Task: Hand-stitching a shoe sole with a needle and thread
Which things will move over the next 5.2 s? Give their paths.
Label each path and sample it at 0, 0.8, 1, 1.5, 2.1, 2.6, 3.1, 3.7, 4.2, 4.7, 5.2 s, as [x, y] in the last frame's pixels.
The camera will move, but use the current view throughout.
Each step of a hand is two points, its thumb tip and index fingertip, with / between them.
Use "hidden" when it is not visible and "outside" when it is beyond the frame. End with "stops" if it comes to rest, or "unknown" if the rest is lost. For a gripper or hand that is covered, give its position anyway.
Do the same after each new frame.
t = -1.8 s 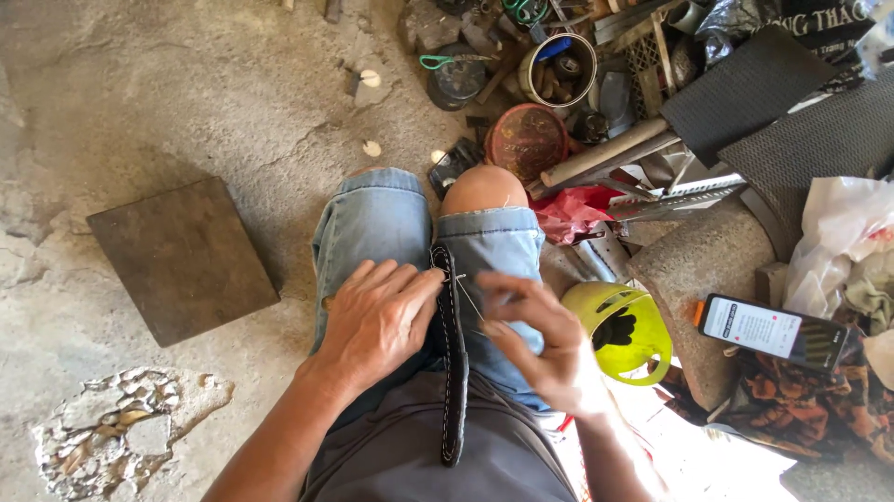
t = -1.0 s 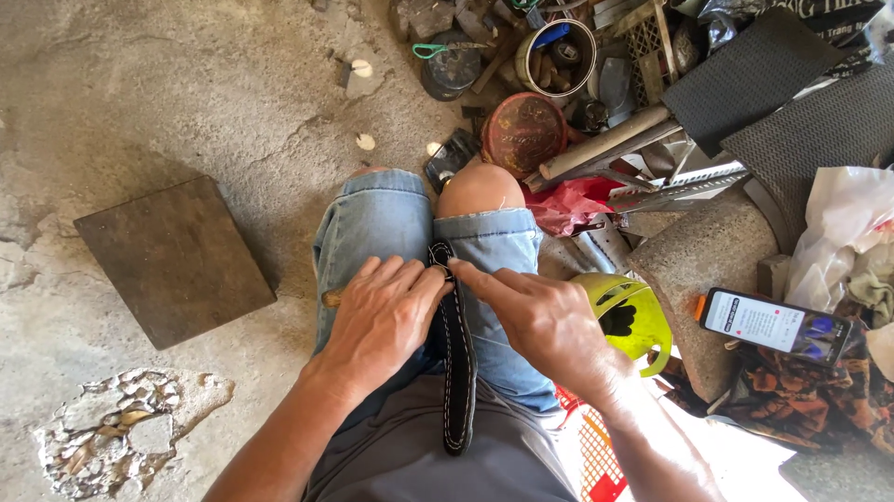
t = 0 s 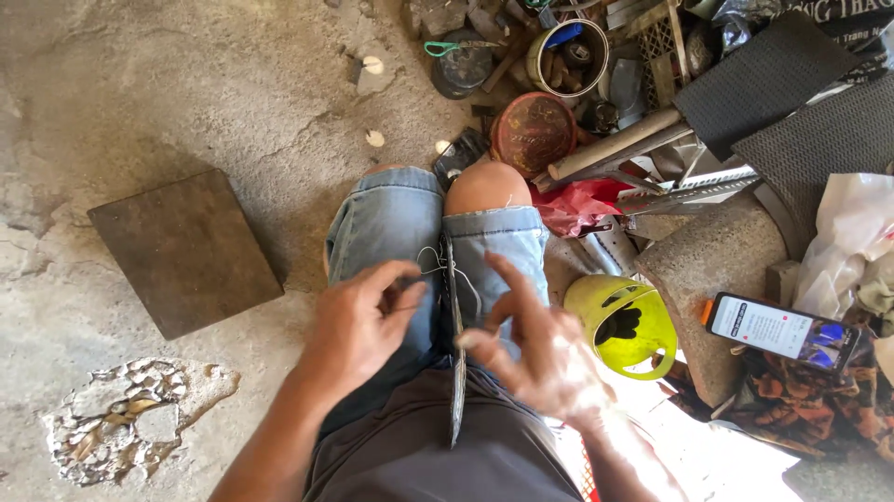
black stitched shoe sole: [457, 346] [458, 342] [471, 342] [501, 359] [461, 340] [462, 336] [468, 325] [484, 325] [495, 333] [537, 329] [555, 306]
wooden-handled stitching awl: [398, 284] [459, 358] [444, 298] [469, 314] [390, 336] [440, 324] [459, 329] [479, 335] [475, 345] [481, 347] [483, 339]
white stitching thread: [444, 268] [451, 290] [452, 271] [474, 261] [448, 274] [470, 271] [499, 297] [511, 315] [536, 359] [605, 329] [492, 264]
left hand: [421, 292]/[420, 281] [461, 320]/[441, 334] [447, 272]/[432, 277] [463, 289]/[483, 269] [399, 324]/[399, 325] [442, 295]/[440, 258] [457, 305]/[466, 276] [467, 317]/[476, 272] [473, 322]/[480, 281] [494, 322]/[492, 278] [494, 316]/[496, 274]
right hand: [465, 339]/[487, 260] [477, 324]/[473, 293] [488, 322]/[482, 314] [513, 335]/[495, 324] [541, 310]/[541, 321] [472, 289]/[476, 263] [562, 316]/[547, 344] [560, 339]/[550, 366] [515, 373]/[534, 344] [631, 414]/[611, 312] [560, 390]/[564, 331]

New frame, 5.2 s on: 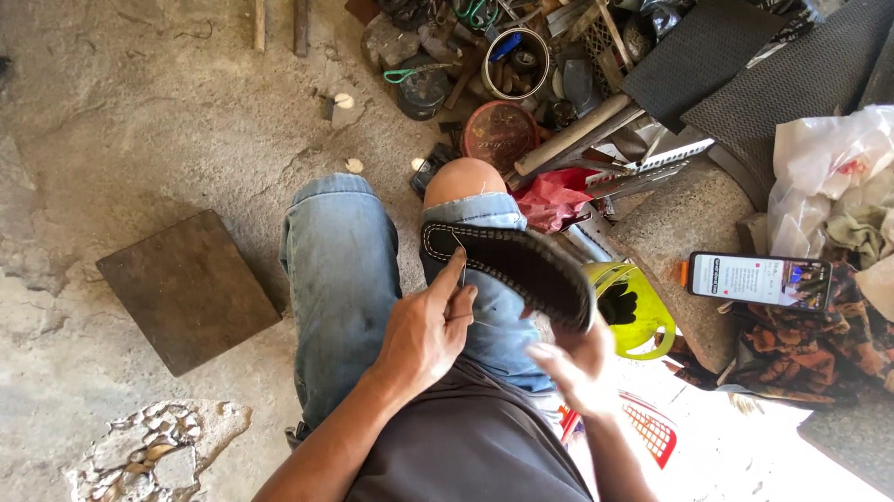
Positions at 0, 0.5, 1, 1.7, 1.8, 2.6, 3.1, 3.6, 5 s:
black stitched shoe sole: [514, 268] [539, 251] [545, 252] [547, 250] [546, 249] [505, 267] [491, 284] [431, 289] [419, 327]
wooden-handled stitching awl: [458, 315] [412, 264] [448, 255] [461, 234] [460, 234] [453, 228] hidden hidden hidden
white stitching thread: [458, 244] [451, 238] [455, 222] [460, 218] [459, 218] [479, 224] [521, 256] [565, 289] [565, 289]
left hand: [465, 291]/[463, 253] [411, 283]/[416, 249] [425, 289]/[438, 254] [433, 272]/[456, 233] [432, 273]/[454, 232] [424, 265]/[455, 225] [419, 259]/[449, 222] [372, 261]/[386, 231] [378, 266]/[386, 258]
right hand: [531, 346]/[530, 293] [524, 251]/[516, 257] [529, 250]/[521, 259] [526, 245]/[508, 277] [527, 244]/[512, 268] [487, 266]/[490, 236] [483, 288]/[478, 245] [444, 280]/[429, 247] [433, 273]/[418, 250]

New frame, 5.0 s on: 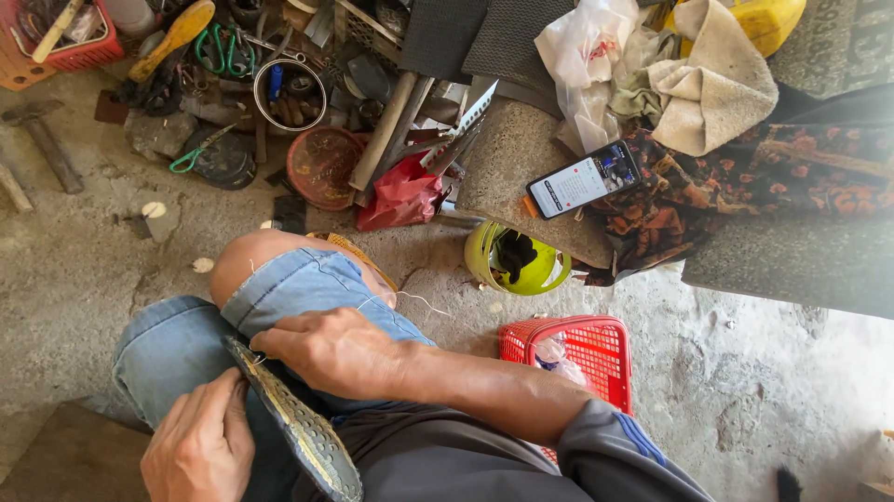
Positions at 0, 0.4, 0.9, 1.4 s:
black stitched shoe sole: [293, 421] [295, 415] [298, 412] [322, 409]
white stitching thread: [416, 300] [416, 300] [417, 287] [402, 282]
left hand: [232, 382]/[238, 367] [233, 374]/[240, 362] [239, 370]/[233, 381] [254, 378]/[208, 428]
right hand: [285, 359]/[258, 346] [283, 365]/[263, 350] [284, 368]/[228, 358] [270, 359]/[254, 349]

